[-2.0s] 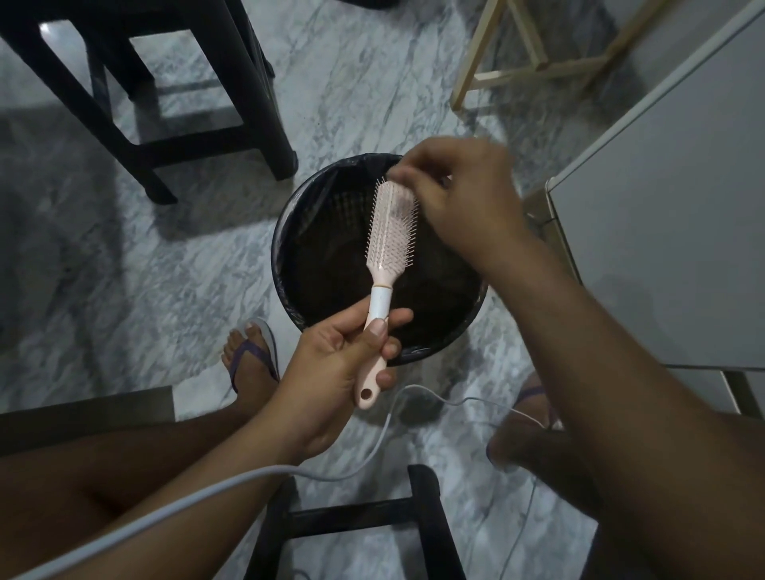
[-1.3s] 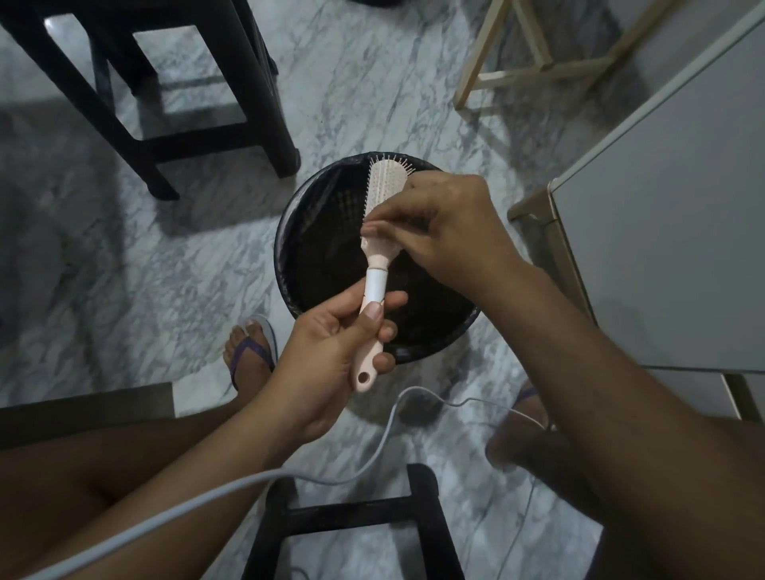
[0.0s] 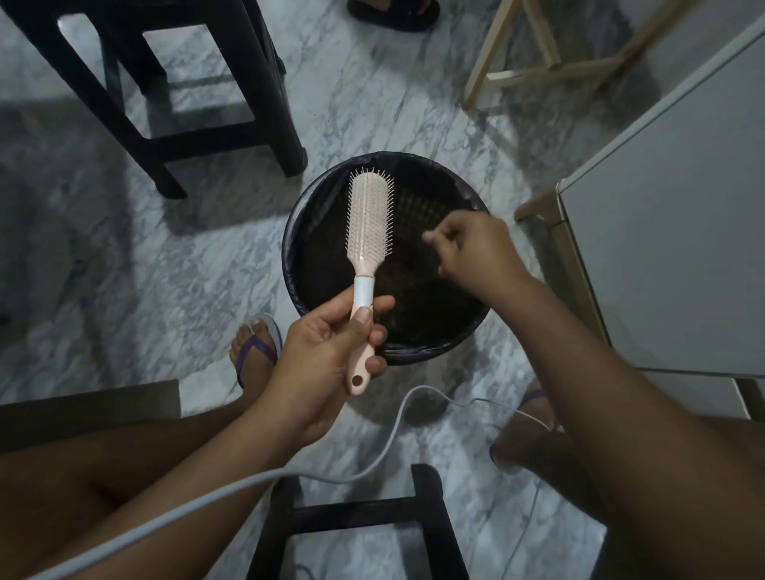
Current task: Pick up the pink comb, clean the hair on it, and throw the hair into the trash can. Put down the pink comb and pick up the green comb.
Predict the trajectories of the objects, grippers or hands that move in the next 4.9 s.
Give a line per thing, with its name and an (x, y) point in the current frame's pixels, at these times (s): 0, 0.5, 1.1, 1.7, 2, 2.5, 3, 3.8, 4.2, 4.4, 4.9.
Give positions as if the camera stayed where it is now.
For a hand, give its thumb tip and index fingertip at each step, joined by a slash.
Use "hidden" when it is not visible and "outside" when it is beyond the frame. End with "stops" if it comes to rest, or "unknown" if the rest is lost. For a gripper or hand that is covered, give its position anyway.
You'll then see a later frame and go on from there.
pink hairbrush: (365, 275) (391, 295) (376, 286) (380, 296) (378, 300) (400, 328) (422, 254) hidden hidden hidden hidden
left hand: (372, 314)/(383, 288) (397, 339)/(405, 303) (384, 331)/(393, 298) (385, 341)/(399, 311) (381, 335)/(399, 315) (402, 369)/(409, 355) (438, 284)/(439, 265) unknown
right hand: (427, 226)/(438, 247) (398, 182)/(398, 181) (412, 205)/(421, 240) (504, 133)/(478, 184) (383, 218)/(404, 209) (419, 271)/(418, 260) (465, 165)/(463, 167) unknown

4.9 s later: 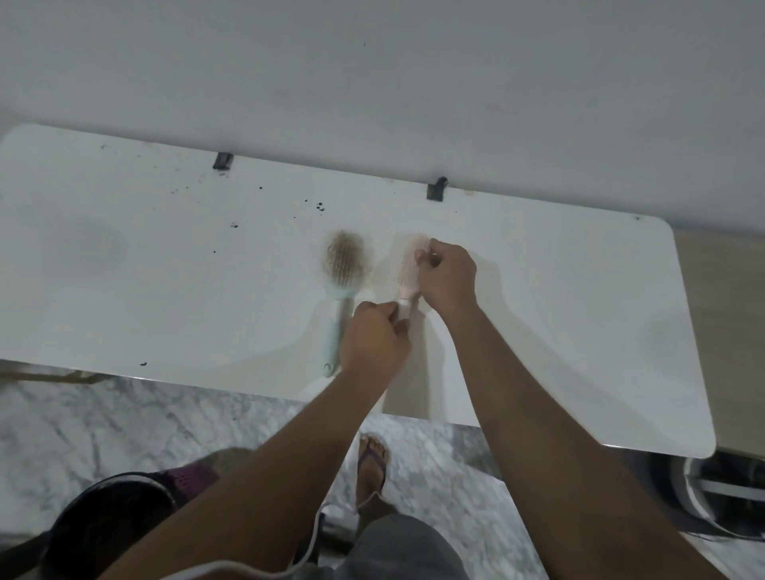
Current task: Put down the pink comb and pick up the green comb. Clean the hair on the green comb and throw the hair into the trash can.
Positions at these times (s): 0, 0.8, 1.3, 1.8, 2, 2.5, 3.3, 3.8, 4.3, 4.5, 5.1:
pink hairbrush: (405, 300) (413, 315) (413, 315) (413, 315) hidden hidden hidden hidden hidden hidden hidden
mint green hairbrush: (338, 303) (343, 302) (297, 304) (38, 445) outside outside outside outside outside outside outside
left hand: (401, 320)/(398, 328) (349, 322)/(334, 315) (307, 322)/(297, 315) (30, 476)/(34, 452) outside outside outside outside outside outside outside
right hand: (425, 254)/(433, 273) (338, 259)/(362, 257) (285, 262)/(314, 265) outside/(13, 384) outside outside/(32, 559) (104, 577)/(107, 565) outside/(95, 579) outside (70, 549)/(62, 555) outside

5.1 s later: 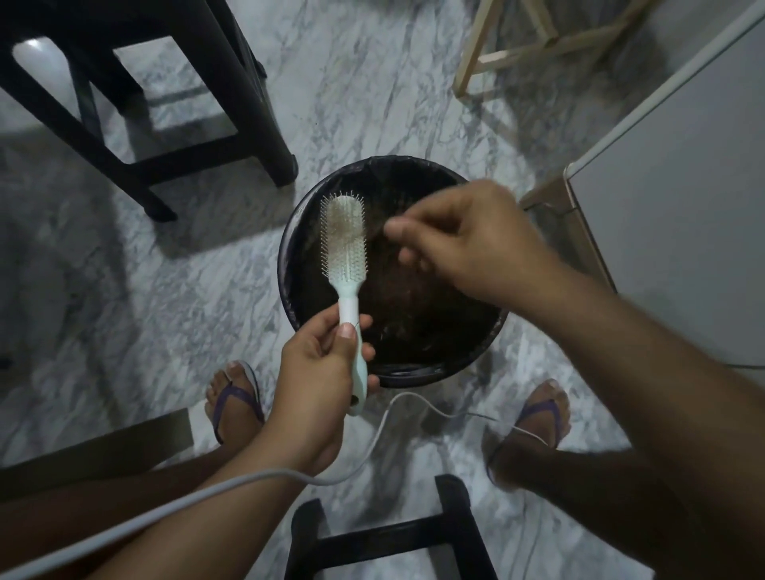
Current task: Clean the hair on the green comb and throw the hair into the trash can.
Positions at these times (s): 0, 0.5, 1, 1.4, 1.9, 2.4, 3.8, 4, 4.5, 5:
mint green hairbrush: (348, 299) (346, 299) (372, 298) (350, 303) (359, 292) (360, 300) (375, 310) (366, 299) (373, 294) (374, 297)
left hand: (349, 322)/(359, 306) (346, 320)/(357, 303) (369, 326)/(381, 302) (350, 325)/(361, 310) (358, 323)/(364, 297) (359, 328)/(369, 308) (375, 341)/(384, 312) (367, 332)/(375, 304) (370, 328)/(376, 300) (373, 330)/(383, 306)
right hand: (390, 222)/(396, 246) (454, 326)/(470, 288) (371, 258)/(389, 281) (502, 96)/(476, 161) (465, 247)/(461, 173) (436, 157)/(434, 193) (450, 149)/(438, 140) (462, 169)/(454, 169) (454, 260)/(453, 197) (452, 164)/(455, 198)

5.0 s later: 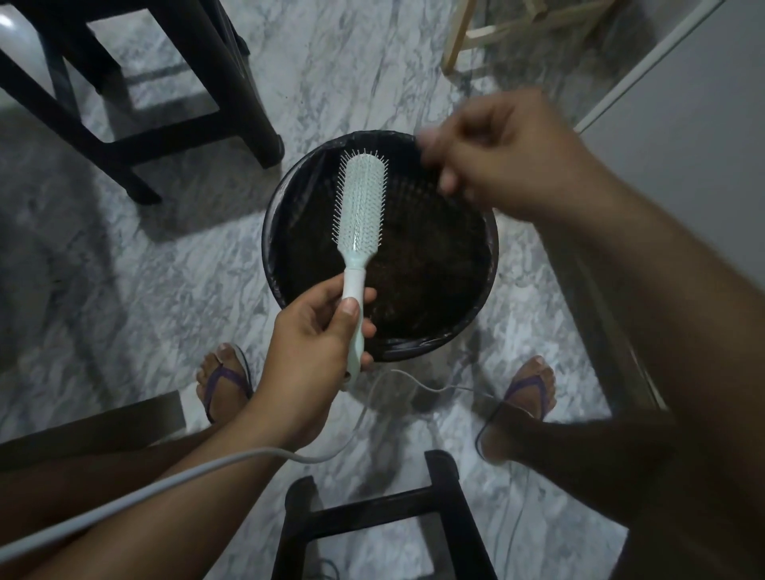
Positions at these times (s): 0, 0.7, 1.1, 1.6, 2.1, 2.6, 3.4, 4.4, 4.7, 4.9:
mint green hairbrush: (355, 268) (354, 268) (361, 274) (327, 258) (328, 256) (330, 242) (341, 257) (366, 276) stops
left hand: (354, 300)/(365, 277) (352, 299)/(362, 273) (357, 309)/(367, 280) (326, 294)/(337, 267) (328, 293)/(341, 268) (332, 290)/(347, 261) (337, 295)/(352, 269) (363, 317)/(368, 282) stops
right hand: (428, 129)/(433, 165) (381, 215)/(379, 207) (384, 187)/(392, 158) (452, 159)/(447, 170) (380, 245)/(396, 149) (389, 220)/(395, 253) (402, 252)/(387, 222) (371, 183)/(379, 135) (395, 163)/(393, 162) (442, 63)/(435, 80)

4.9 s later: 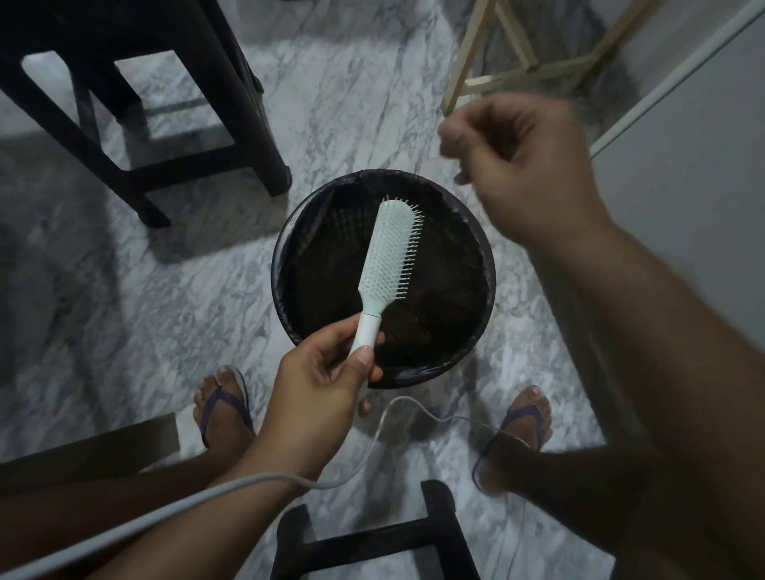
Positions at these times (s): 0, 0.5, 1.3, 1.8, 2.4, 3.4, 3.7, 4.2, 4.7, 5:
mint green hairbrush: (372, 312) (370, 305) (351, 289) (362, 295) (364, 293) (358, 286) (363, 294) (371, 301) (380, 320) (390, 329)
left hand: (368, 349)/(376, 316) (368, 344)/(368, 306) (354, 325)/(356, 293) (367, 336)/(368, 297) (367, 333)/(374, 305) (362, 330)/(365, 295) (366, 336)/(369, 299) (374, 347)/(374, 306) (382, 370)/(385, 321) (391, 380)/(392, 325)
right hand: (448, 126)/(441, 138) (377, 236)/(388, 168) (409, 287)/(407, 288) (362, 279)/(369, 233) (450, 168)/(428, 171) (411, 239)/(402, 233) (362, 276)/(369, 237) (416, 199)/(401, 202) (387, 232)/(386, 236) (396, 232)/(412, 189)

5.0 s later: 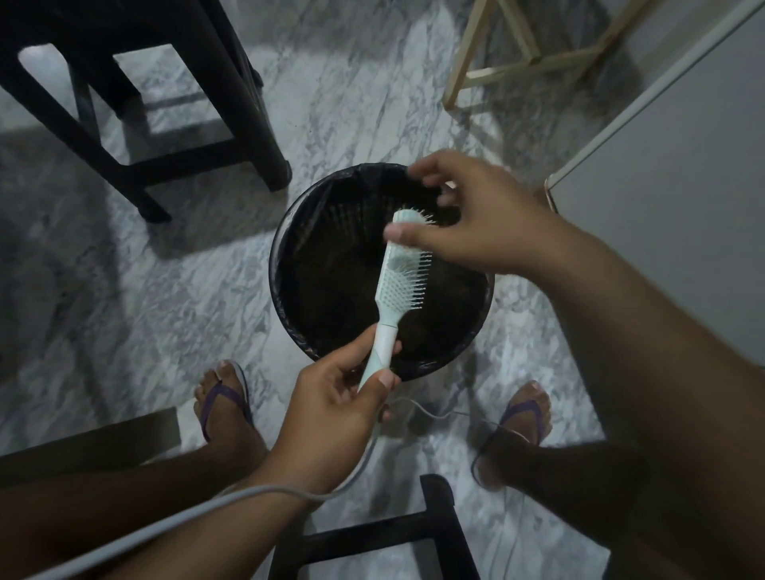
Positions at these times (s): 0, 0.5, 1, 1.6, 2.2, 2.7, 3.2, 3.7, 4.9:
mint green hairbrush: (387, 323) (391, 323) (369, 309) (362, 298) (363, 296) (367, 297) (373, 298) (390, 315) (362, 290)
left hand: (388, 373)/(389, 319) (389, 375)/(393, 321) (372, 354)/(377, 308) (372, 345)/(376, 305) (374, 343)/(378, 300) (372, 345)/(369, 290) (379, 347)/(385, 303) (394, 369)/(394, 315) (376, 340)/(378, 297)
right hand: (392, 226)/(409, 183) (437, 161)/(424, 193) (373, 243)/(379, 221) (408, 209)/(412, 230) (426, 154)/(444, 206) (368, 252)/(371, 219) (476, 141)/(444, 132) (382, 204)/(390, 197) (413, 149)/(432, 219)

